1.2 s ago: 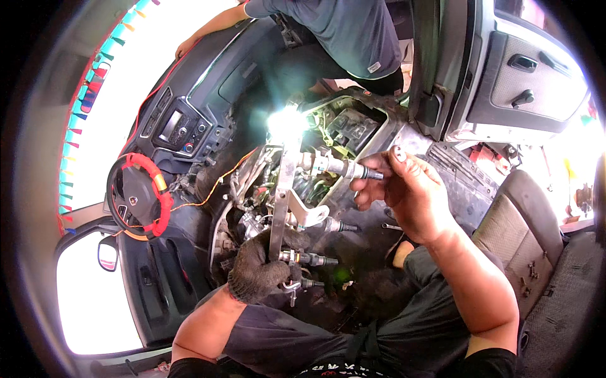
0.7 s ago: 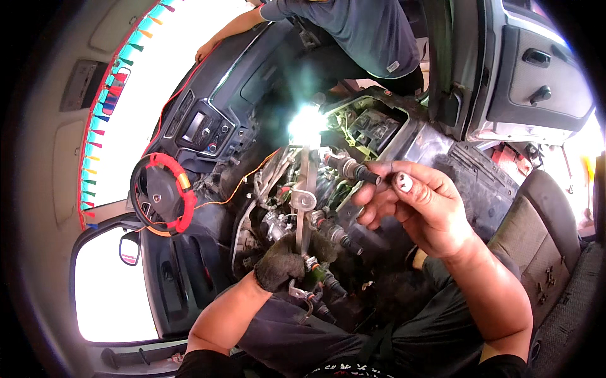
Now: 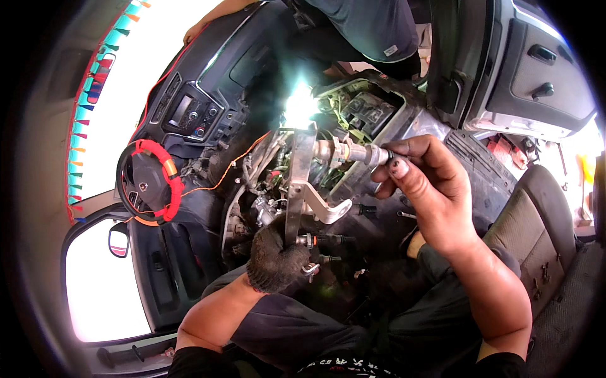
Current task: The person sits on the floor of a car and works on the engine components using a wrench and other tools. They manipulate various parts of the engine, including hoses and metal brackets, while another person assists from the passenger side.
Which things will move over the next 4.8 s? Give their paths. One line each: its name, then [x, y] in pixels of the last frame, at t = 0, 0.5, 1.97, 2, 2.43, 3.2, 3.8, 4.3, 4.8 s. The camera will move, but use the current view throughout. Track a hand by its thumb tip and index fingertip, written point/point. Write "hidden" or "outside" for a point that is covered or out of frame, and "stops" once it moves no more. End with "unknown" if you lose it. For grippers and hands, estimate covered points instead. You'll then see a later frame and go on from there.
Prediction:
metal fuel rail with injectors: [295, 206] [297, 193] [291, 183] [293, 189] [271, 180] [221, 180] [250, 180] [309, 207] [305, 200]
left hand: [308, 251]/[320, 224] [301, 259]/[319, 231] [309, 253]/[322, 216] [307, 252]/[322, 219] [286, 220]/[304, 196] [256, 215]/[258, 183] [274, 234]/[290, 204] [313, 251]/[330, 236] [306, 251]/[327, 231]
right hand: [399, 162]/[391, 154] [422, 151]/[390, 129] [365, 217]/[358, 188] [362, 222]/[357, 191] [360, 230]/[355, 220] [334, 273]/[318, 274] [366, 224]/[359, 215] [387, 184]/[375, 127] [382, 192]/[377, 152]

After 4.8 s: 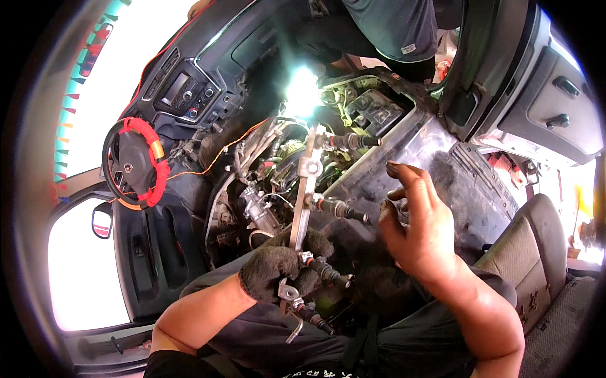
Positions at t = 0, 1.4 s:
left hand: [298, 269]/[324, 247] [297, 262]/[318, 230]
right hand: [393, 211]/[395, 167] [412, 190]/[404, 187]

